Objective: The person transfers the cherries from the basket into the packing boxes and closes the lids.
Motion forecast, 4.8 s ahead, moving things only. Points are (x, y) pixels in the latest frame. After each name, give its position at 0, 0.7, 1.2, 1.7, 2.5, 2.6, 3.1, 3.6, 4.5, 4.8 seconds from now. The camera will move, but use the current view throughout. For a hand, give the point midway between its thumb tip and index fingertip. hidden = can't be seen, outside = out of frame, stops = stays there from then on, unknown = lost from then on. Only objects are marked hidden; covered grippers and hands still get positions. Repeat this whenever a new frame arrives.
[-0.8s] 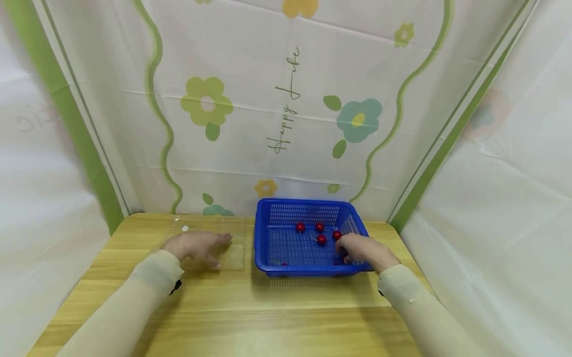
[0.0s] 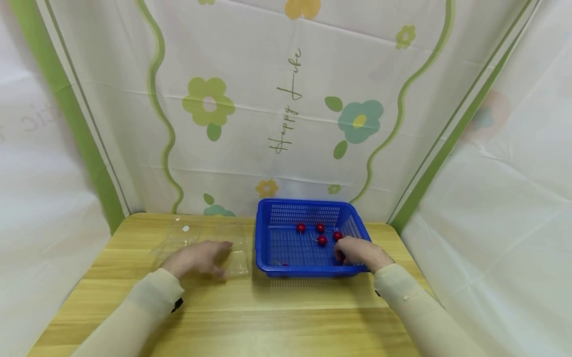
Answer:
red cherry: (344, 259) (325, 243) (308, 235) (293, 230) (273, 222) (271, 222) (255, 227) (241, 239) (230, 260) (226, 262)
right hand: (342, 265) (324, 250) (305, 242) (288, 236) (266, 227) (264, 226) (248, 233) (236, 243) (234, 255) (240, 245)

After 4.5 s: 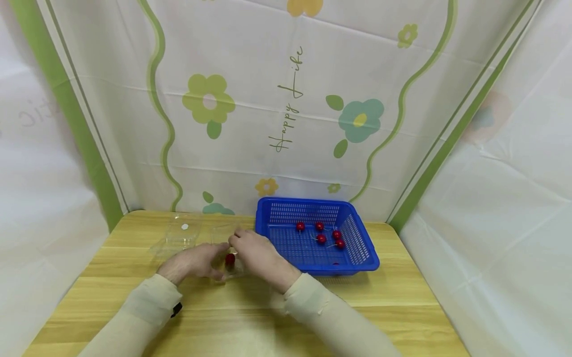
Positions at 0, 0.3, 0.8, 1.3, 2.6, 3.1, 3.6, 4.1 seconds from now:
red cherry: hidden hidden hidden hidden (282, 257) (282, 253) (286, 249) (285, 242)
right hand: (233, 253) (240, 243) (260, 235) (279, 244) (276, 267) (281, 262) (284, 258) (281, 251)

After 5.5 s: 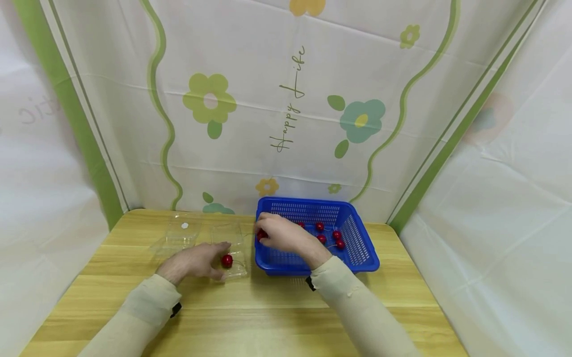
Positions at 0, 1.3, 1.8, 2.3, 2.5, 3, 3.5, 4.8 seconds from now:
red cherry: (262, 235) (237, 255) (240, 261) stops
right hand: (255, 241) (234, 258) (235, 258) (244, 251) (246, 245) (267, 231) (284, 231) (313, 235)

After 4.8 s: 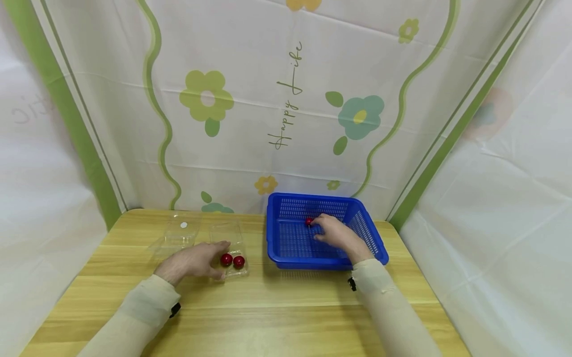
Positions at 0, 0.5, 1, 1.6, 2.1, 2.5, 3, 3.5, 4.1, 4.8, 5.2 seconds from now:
red cherry: hidden hidden (328, 236) (322, 234) (313, 232) (305, 231) (295, 230) (287, 228) (278, 228) (258, 235) (248, 244)
right hand: (313, 233) (322, 237) (325, 242) (320, 240) (309, 238) (300, 236) (292, 235) (282, 232) (272, 232) (251, 239) (243, 248)

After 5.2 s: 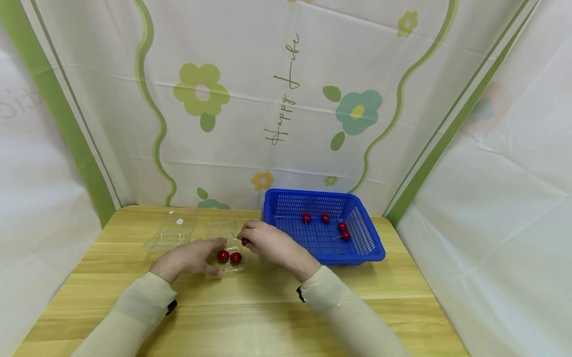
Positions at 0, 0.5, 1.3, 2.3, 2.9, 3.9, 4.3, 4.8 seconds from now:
red cherry: (245, 241) (239, 252) hidden (238, 263) stops
right hand: (240, 245) (235, 254) (232, 264) (261, 234) (281, 229) (318, 231) (328, 247) (339, 255)

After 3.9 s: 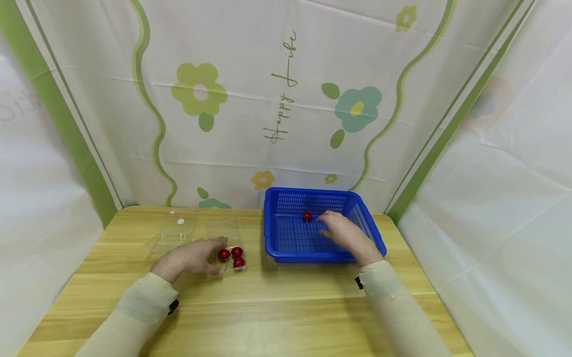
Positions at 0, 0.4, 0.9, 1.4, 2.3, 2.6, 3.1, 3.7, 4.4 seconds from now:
red cherry: hidden hidden hidden hidden (326, 233) (319, 231) (305, 228) (291, 227) (273, 227)
right hand: (319, 230) (329, 245) (340, 253) (343, 254) (322, 243) (314, 239) (301, 236) (286, 234) (268, 234)

